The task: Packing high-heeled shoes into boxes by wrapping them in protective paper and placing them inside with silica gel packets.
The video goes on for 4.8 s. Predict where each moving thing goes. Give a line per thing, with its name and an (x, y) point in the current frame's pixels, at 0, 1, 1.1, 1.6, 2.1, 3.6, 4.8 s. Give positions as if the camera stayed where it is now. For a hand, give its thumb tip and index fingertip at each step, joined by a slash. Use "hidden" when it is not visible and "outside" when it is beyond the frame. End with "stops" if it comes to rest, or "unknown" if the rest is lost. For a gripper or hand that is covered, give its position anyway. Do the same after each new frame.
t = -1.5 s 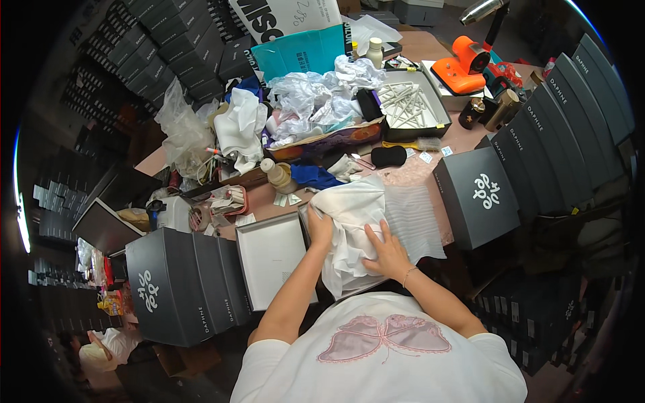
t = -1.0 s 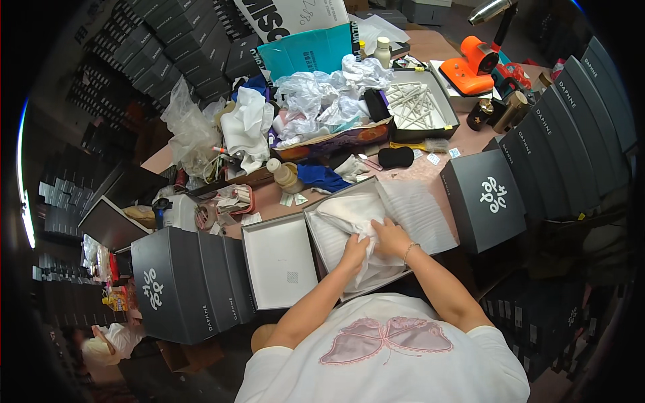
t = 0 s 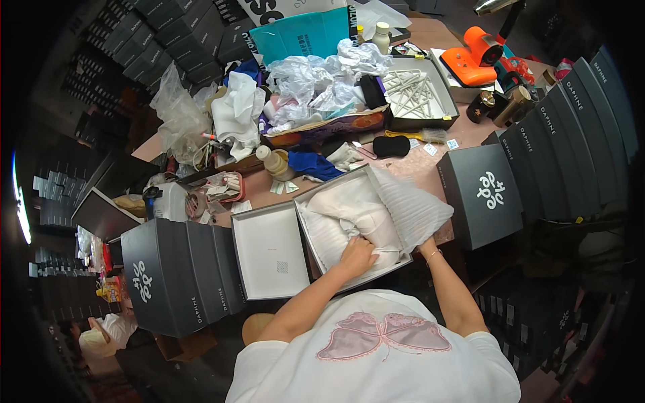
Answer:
dark grey shoebox lid: (270, 250) (362, 217) (370, 226) (350, 225) (503, 183) (503, 190) (503, 190)
shoebox base with white interior: (353, 230) (353, 230) (320, 234) hidden hidden hidden hidden
ribbed white foam sheet: (413, 209) (321, 214) (311, 214) hidden hidden hidden hidden
dark grey shoebox lid: (147, 278) (147, 278) (147, 278) (147, 278) (147, 278) (347, 235) (248, 260)
left hand: (376, 255)/(373, 246) (329, 281)/(331, 259) (341, 275)/(317, 250) (319, 246)/(322, 245) (461, 279)/(466, 249) (310, 246)/(317, 246) (228, 255)/(237, 239)
right hand: (407, 235)/(408, 223) (406, 199)/(402, 204) (408, 207)/(410, 212) (380, 215)/(381, 205) (487, 197)/(503, 170) (400, 219)/(398, 230) (308, 287)/(306, 249)

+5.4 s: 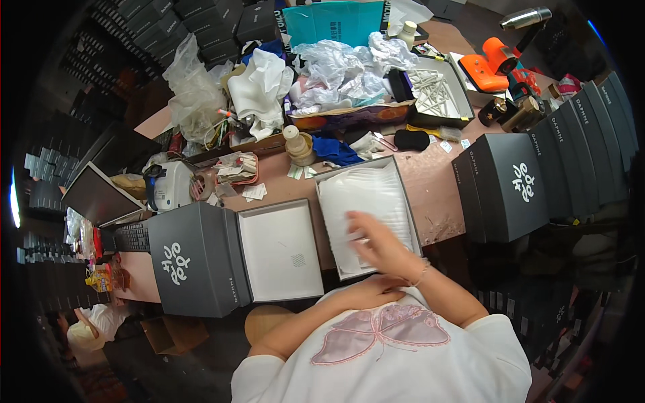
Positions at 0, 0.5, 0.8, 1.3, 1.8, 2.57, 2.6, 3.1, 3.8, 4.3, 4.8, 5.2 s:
white dust bag: hidden (347, 212) (350, 218) (368, 232) (374, 235) (328, 227) (333, 229) (319, 219) (262, 247) stops
beige satin high-heeled shoe: hidden hidden hidden hidden hidden (369, 211) (378, 212) (410, 227) (321, 238) (314, 234) (342, 254) (341, 256)
small white label card: hidden (366, 252) (361, 256) (332, 242) hidden hidden hidden hidden (367, 232) (367, 232) hidden hidden
left hand: (400, 300)/(407, 287) (364, 263)/(365, 232) (352, 262)/(354, 260) (326, 245)/(331, 241) (338, 233)/(339, 227) (271, 226)/(293, 206) (266, 226)/(289, 205) (264, 227)/(269, 222) (292, 231)/(321, 217) (291, 219)/(318, 217) (312, 243)/(342, 233) (319, 247)/(341, 237)
right hand: (355, 245)/(351, 232) (386, 251)/(388, 240) (380, 247)/(386, 242) (394, 233)/(398, 235) (402, 235)/(392, 231) (377, 243)/(384, 222) (396, 221)/(405, 193) (436, 223)/(415, 210) (364, 280)/(356, 264) (416, 173)/(419, 171) (327, 240)/(331, 236) (328, 242)/(333, 238)

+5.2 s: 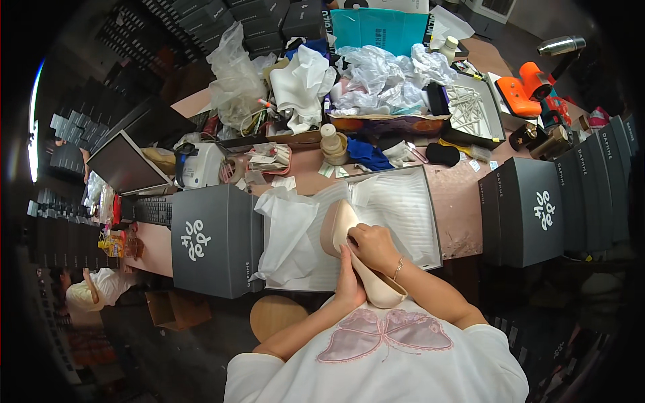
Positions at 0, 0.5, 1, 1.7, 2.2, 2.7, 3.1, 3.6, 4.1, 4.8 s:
beige satin high-heeled shoe: (359, 257) (354, 259) (347, 254) (354, 259) (351, 255) (360, 239) (355, 252) (348, 249) (388, 294) (360, 270)
white toe shaper insert: hidden hidden hidden (346, 247) (402, 242) stops
left hand: (339, 246)/(362, 238) (331, 243)/(361, 241) (322, 245)/(345, 240) (330, 247)/(349, 243) (328, 245)/(350, 240) (314, 233)/(312, 213) (338, 209)/(328, 194) (310, 233)/(308, 207) (370, 346)/(356, 298) (354, 310)/(339, 252)
right hand: (348, 242)/(353, 239) (358, 250)/(360, 244) (376, 259)/(381, 254) (355, 246)/(359, 243) (354, 252)/(352, 244) (345, 249)/(350, 241) (335, 244)/(340, 253) (400, 242)/(392, 212) (422, 334)/(359, 289) (408, 280)/(380, 261)

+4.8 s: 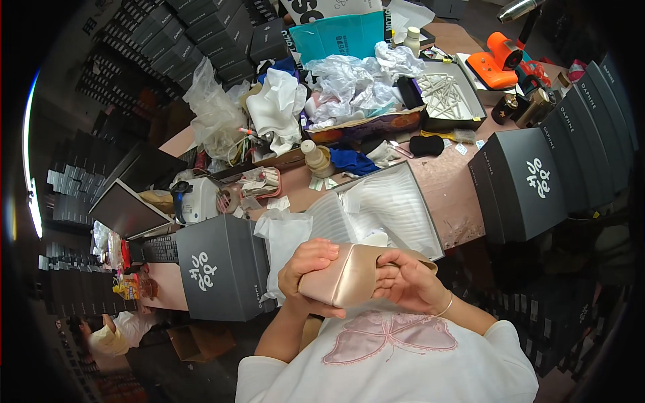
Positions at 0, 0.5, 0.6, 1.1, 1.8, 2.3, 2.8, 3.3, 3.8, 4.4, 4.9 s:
beige satin high-heeled shoe: (353, 275) (372, 306) (373, 311) (322, 256) (340, 262) (347, 261) (339, 265) (349, 262) (344, 269) (354, 262) (351, 267)
crumpled paper stuffing: hidden hidden hidden hidden hidden (374, 232) (380, 234) (343, 245) (345, 245) (346, 244) (344, 253)
white toe shaper insert: (375, 240) (375, 240) (375, 240) (375, 240) (377, 240) (343, 252) (336, 252) stops
left hand: (352, 314)/(328, 261) (356, 341)/(352, 298) (357, 342)/(356, 304) (281, 259)/(326, 224) (311, 249)/(346, 245) (323, 249)/(352, 241) (314, 255)/(346, 250) (329, 249)/(351, 243) (322, 258)/(350, 257) (333, 251)/(360, 248) (332, 255)/(362, 255)
right hand: (402, 276)/(373, 262) (394, 316)/(356, 342) (390, 317)/(360, 349) (350, 244)/(321, 258) (394, 234)/(390, 234) (354, 265)/(354, 255) (383, 260)/(382, 247) (354, 249)/(346, 235) (377, 244)/(374, 229) (346, 252)/(353, 233) (342, 252)/(345, 220)

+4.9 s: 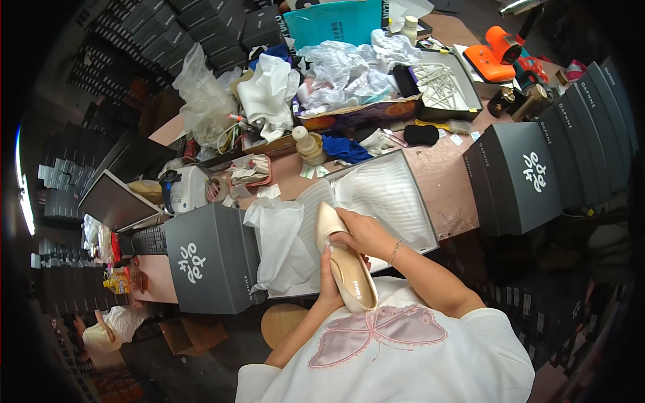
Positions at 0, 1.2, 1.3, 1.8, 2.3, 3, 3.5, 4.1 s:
beige satin high-heeled shoe: (345, 257) (314, 248) (305, 253) (320, 253) (332, 259) (339, 257) (341, 258) (353, 258)
crumpled paper stuffing: (338, 243) (310, 240) (308, 244) hidden hidden hidden hidden hidden
white toe shaper insert: (329, 241) (329, 241) (329, 241) (307, 234) (316, 237) (329, 242) (334, 239) (340, 237)
left hand: (325, 245)/(356, 245) (305, 245)/(305, 239) (295, 251)/(306, 245) (301, 250)/(319, 241) (298, 248)/(328, 242) (308, 246)/(337, 240) (318, 244)/(343, 239) (344, 251)/(323, 211)
right hand: (335, 242)/(338, 209) (320, 243)/(318, 239) (321, 241)/(316, 237) (322, 228)/(308, 202) (339, 245)/(332, 236) (347, 247)/(339, 234) (340, 240)/(340, 227) (344, 232)/(329, 209)

